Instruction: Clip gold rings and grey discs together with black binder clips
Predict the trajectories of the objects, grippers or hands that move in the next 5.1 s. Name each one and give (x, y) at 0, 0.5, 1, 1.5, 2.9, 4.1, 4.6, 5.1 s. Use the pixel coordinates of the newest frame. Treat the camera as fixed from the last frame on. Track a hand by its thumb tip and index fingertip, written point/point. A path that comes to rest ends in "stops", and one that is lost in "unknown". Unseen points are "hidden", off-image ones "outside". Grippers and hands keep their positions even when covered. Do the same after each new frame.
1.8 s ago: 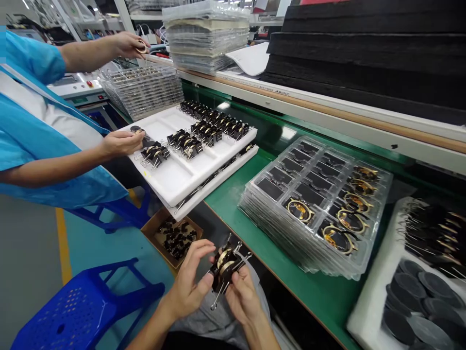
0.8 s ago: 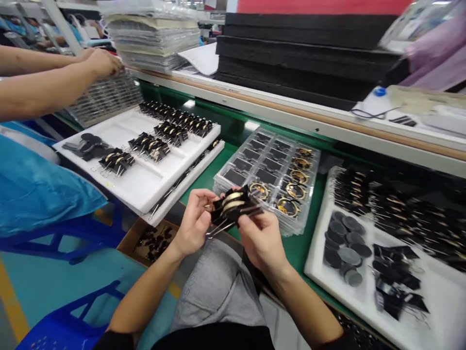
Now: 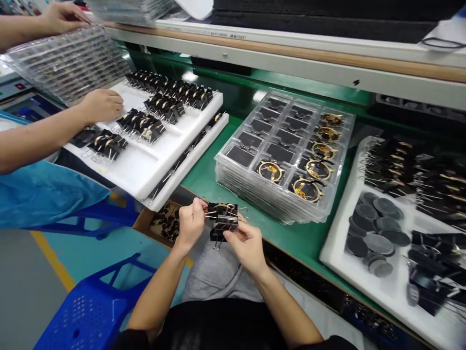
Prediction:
gold ring assembly with discs and clips: (222, 220) (174, 236) (175, 247) (180, 247) (180, 260) (182, 229) (189, 229) (161, 273)
black binder clip: hidden hidden (160, 253) (150, 244) hidden hidden hidden hidden
left hand: (198, 200)/(207, 212) (142, 235)/(158, 238) (143, 250)/(160, 253) (134, 241)/(148, 243) (179, 238)/(167, 252) (183, 241)/(175, 256) (166, 230)/(163, 224) (147, 270)/(154, 263)
right hand: (223, 228)/(220, 223) (166, 243)/(166, 241) (170, 254)/(170, 252) (178, 251)/(178, 250) (175, 271)/(174, 269) (180, 226)/(179, 226) (190, 225)/(188, 225) (155, 274)/(158, 273)

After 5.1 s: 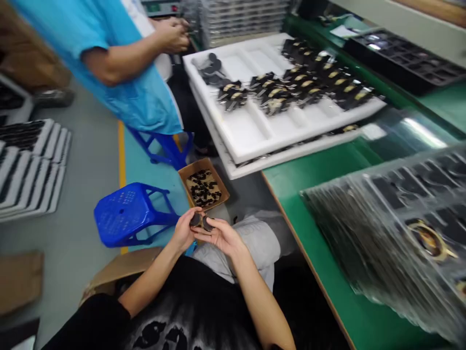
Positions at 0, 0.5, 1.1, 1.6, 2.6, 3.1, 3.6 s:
gold ring assembly with discs and clips: (203, 223) hidden hidden (162, 271) outside outside outside
gold ring: hidden hidden hidden (100, 265) hidden hidden outside
left hand: (195, 212)/(199, 211) (47, 347)/(65, 336) (33, 337)/(53, 326) (96, 269)/(108, 249) outside outside (290, 98)/(286, 87)
right hand: (206, 222)/(202, 221) outside/(84, 345) (95, 349)/(79, 349) (157, 274)/(157, 261) outside outside (276, 271)/(270, 253)

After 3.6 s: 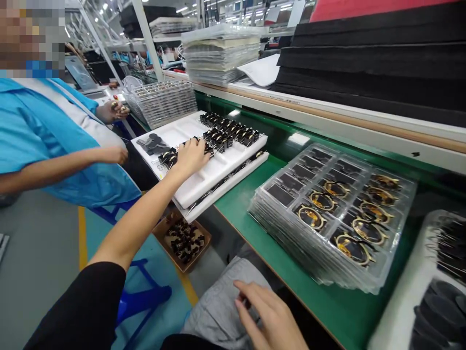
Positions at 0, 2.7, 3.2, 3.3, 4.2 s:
gold ring assembly with discs and clips: hidden (244, 266) (216, 276) (222, 275) (214, 282)
black binder clip: hidden hidden hidden (204, 275) (172, 258)
left hand: (208, 154)/(203, 148) (194, 263)/(200, 278) (190, 243)/(203, 253) (195, 266)/(209, 273) (166, 241)/(175, 247)
right hand: (243, 303)/(232, 286) (232, 270)/(232, 253) (212, 278)/(209, 272) (218, 276)/(215, 271) (217, 267)/(205, 268)

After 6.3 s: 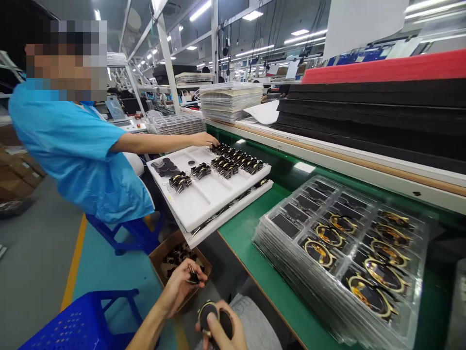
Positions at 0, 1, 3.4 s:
gold ring assembly with discs and clips: (219, 322) (234, 302) outside
black binder clip: (194, 278) (175, 298) hidden
left hand: (195, 273)/(197, 275) (179, 280)/(180, 297) unknown

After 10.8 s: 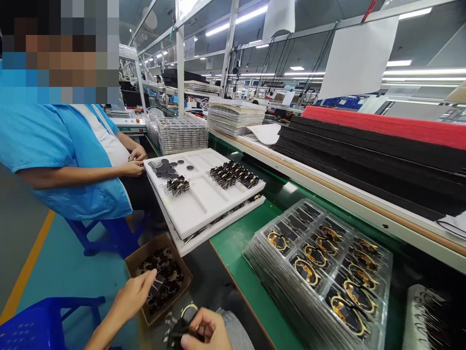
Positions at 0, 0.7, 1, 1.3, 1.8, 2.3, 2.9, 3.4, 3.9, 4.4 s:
gold ring assembly with discs and clips: (185, 328) (184, 318) (192, 321) (205, 297) (200, 301) (196, 317) (200, 300) (206, 303) (196, 315) (198, 315)
left hand: (157, 273)/(151, 287) (176, 274)/(177, 293) (163, 256)/(163, 270) (175, 288)/(180, 294) (182, 275)/(189, 289) (174, 271)/(172, 291) (190, 292)/(190, 290) (193, 291)/(199, 294) (195, 300)/(196, 296) (192, 304)/(195, 298)
right hand: (183, 342)/(193, 333) (179, 324)/(183, 333) (187, 317)/(189, 329) (204, 299)/(205, 305) (190, 308)/(193, 313) unknown

